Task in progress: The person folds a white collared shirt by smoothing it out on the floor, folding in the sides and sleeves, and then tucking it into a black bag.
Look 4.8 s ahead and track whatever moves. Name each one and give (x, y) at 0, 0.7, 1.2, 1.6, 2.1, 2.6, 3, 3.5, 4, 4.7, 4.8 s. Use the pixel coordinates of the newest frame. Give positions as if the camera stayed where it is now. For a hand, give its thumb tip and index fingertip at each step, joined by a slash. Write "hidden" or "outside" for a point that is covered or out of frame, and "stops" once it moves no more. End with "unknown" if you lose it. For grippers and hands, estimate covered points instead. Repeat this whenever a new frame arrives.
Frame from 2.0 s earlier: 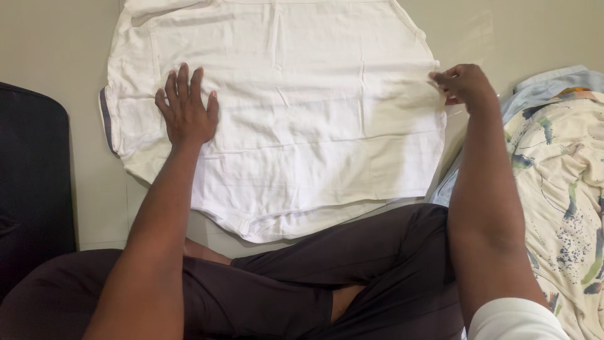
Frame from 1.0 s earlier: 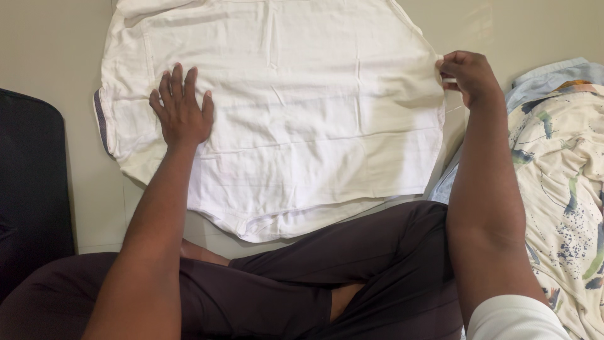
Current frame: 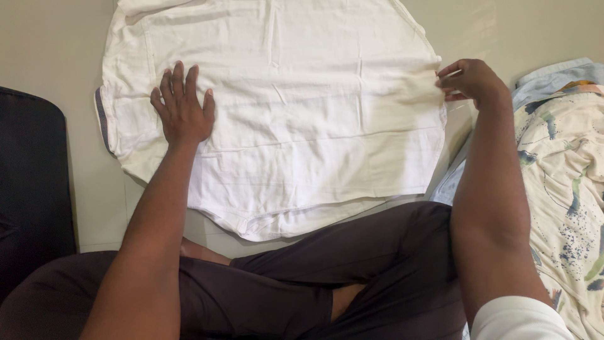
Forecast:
left hand: (210, 94)/(193, 67) (208, 93)/(191, 65) (207, 91)/(189, 64) (206, 90)/(188, 62) (207, 88)/(187, 57) (212, 87)/(188, 56) (214, 85)/(189, 55) (157, 112)/(127, 102) (165, 145)/(160, 146) (172, 159)/(180, 146) (176, 173)/(184, 151)
right hand: (438, 84)/(440, 79) (440, 69)/(439, 68) (436, 59)/(440, 52) (462, 46)/(451, 39) (395, 48)/(413, 21) (405, 59)/(416, 34) (396, 88)/(407, 61) (307, 183)/(302, 161) (323, 167)/(315, 159) (387, 152)/(385, 144) (385, 152)/(384, 144)

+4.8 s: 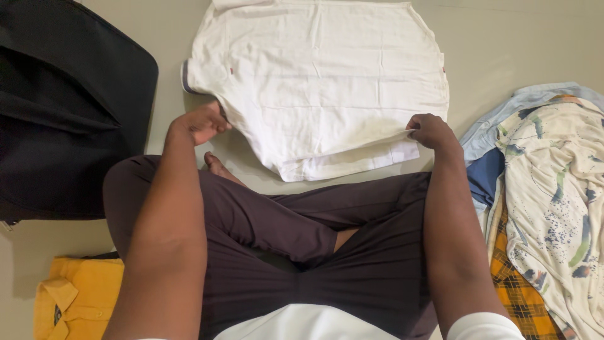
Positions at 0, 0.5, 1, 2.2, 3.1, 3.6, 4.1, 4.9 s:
left hand: (226, 127)/(234, 111) (213, 89)/(210, 82) (197, 116)/(185, 114) (210, 109)/(170, 96) (194, 131)/(199, 127) (198, 145)/(199, 140) (201, 96)/(199, 90) (199, 112)/(190, 111)
right hand: (411, 137)/(411, 131) (437, 121)/(433, 115) (422, 134)/(421, 129) (346, 140)/(348, 125) (423, 142)/(418, 135) (425, 157)/(422, 151) (432, 91)/(436, 88) (444, 94)/(453, 89)

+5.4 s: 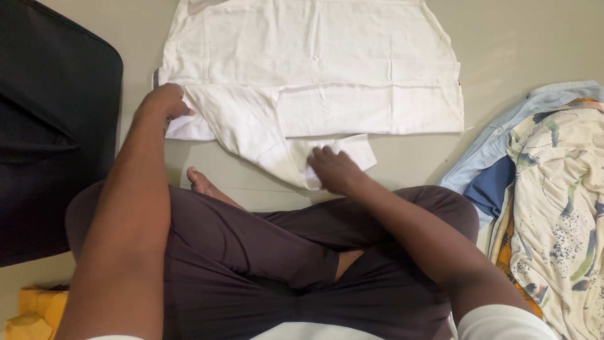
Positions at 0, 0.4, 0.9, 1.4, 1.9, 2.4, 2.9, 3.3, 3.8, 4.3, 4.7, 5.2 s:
left hand: (193, 115)/(180, 103) (192, 111)/(181, 100) (197, 120)/(192, 114) (202, 137)/(193, 130) (187, 135)/(177, 119) (223, 133)/(198, 134) (228, 135)/(201, 134) (221, 140)/(196, 124) (210, 136)/(190, 122) (207, 134)/(183, 115) (217, 134)/(193, 119) (216, 130)/(195, 99)
right hand: (323, 187)/(316, 164) (327, 142)/(321, 119) (495, 99)/(487, 97) (455, 122)/(470, 120) (466, 107)/(476, 103) (280, 151)/(276, 121) (437, 117)/(450, 93) (429, 122)/(447, 100) (389, 138)/(404, 132) (396, 132)/(417, 125) (400, 120)/(420, 115) (394, 120)/(412, 118)

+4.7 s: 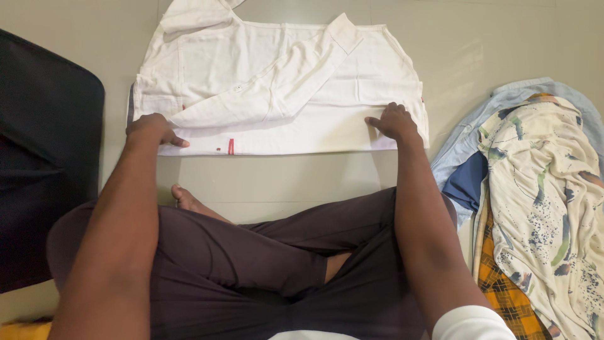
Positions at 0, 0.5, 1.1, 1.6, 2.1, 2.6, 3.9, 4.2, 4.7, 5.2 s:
white collared shirt: (281, 90) (285, 88) (279, 88) (266, 84) (282, 91) (293, 95) (256, 86) (253, 84) (261, 87) (276, 78)
left hand: (188, 147)/(162, 133) (187, 142)/(163, 112) (223, 91)/(216, 79) (328, 36)/(309, 17) (335, 119)/(350, 100) (226, 137)/(216, 121) (226, 83)/(228, 81) (239, 86)/(236, 83) (237, 80)/(232, 80) (288, 107)/(275, 81)
right hand: (367, 120)/(387, 115) (362, 121)/(378, 117) (354, 113)/(369, 113) (347, 118)/(360, 116) (379, 88)/(391, 85) (393, 111)/(397, 111) (386, 117)/(389, 106) (384, 112)/(391, 104) (387, 112)/(393, 101) (346, 115)/(366, 109)

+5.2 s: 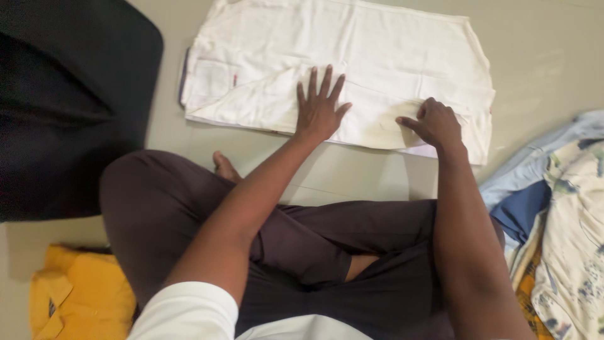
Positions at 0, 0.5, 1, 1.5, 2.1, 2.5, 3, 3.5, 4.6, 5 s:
white collared shirt: (338, 74) (333, 81) (332, 86) (329, 84) (332, 90) (333, 95) (336, 99) (331, 109) (334, 104) (338, 110)
left hand: (345, 104)/(337, 76) (248, 89)/(226, 67) (277, 87)/(254, 63) (318, 101)/(306, 76) (318, 106)/(305, 80) (275, 104)/(256, 82) (278, 120)/(249, 94) (274, 101)/(249, 75) (311, 101)/(290, 69) (288, 77)/(268, 57)
right hand: (400, 122)/(423, 120) (394, 127)/(412, 124) (394, 118)/(407, 119) (440, 111)/(450, 110) (411, 114)/(429, 97) (417, 122)/(432, 104) (403, 126)/(429, 106) (378, 125)/(391, 102) (413, 84)/(427, 64) (429, 74)/(433, 77)

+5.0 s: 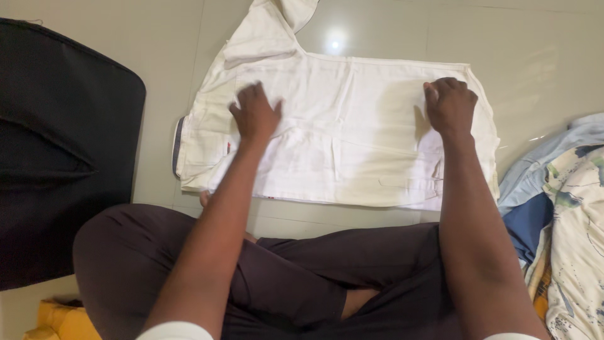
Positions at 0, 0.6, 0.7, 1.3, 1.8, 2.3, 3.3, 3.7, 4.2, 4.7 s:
white collared shirt: (335, 130) (339, 126) (339, 124) (333, 119) (329, 136) (329, 130) (334, 156) (334, 153) (330, 153) (330, 159)
left hand: (280, 103)/(257, 85) (226, 31)/(217, 24) (224, 30)/(218, 21) (219, 30)/(216, 27) (215, 71)/(206, 64) (244, 62)/(231, 51) (211, 114)/(213, 116) (213, 116)/(194, 111) (203, 112)/(202, 108) (213, 117)/(208, 116)
right hand: (427, 87)/(431, 88) (453, 76)/(451, 48) (452, 74)/(451, 48) (466, 60)/(460, 57) (459, 108)/(456, 100) (459, 100)/(452, 94) (446, 152)/(444, 146) (449, 150)/(444, 144) (463, 143)/(464, 139) (458, 162)/(458, 155)

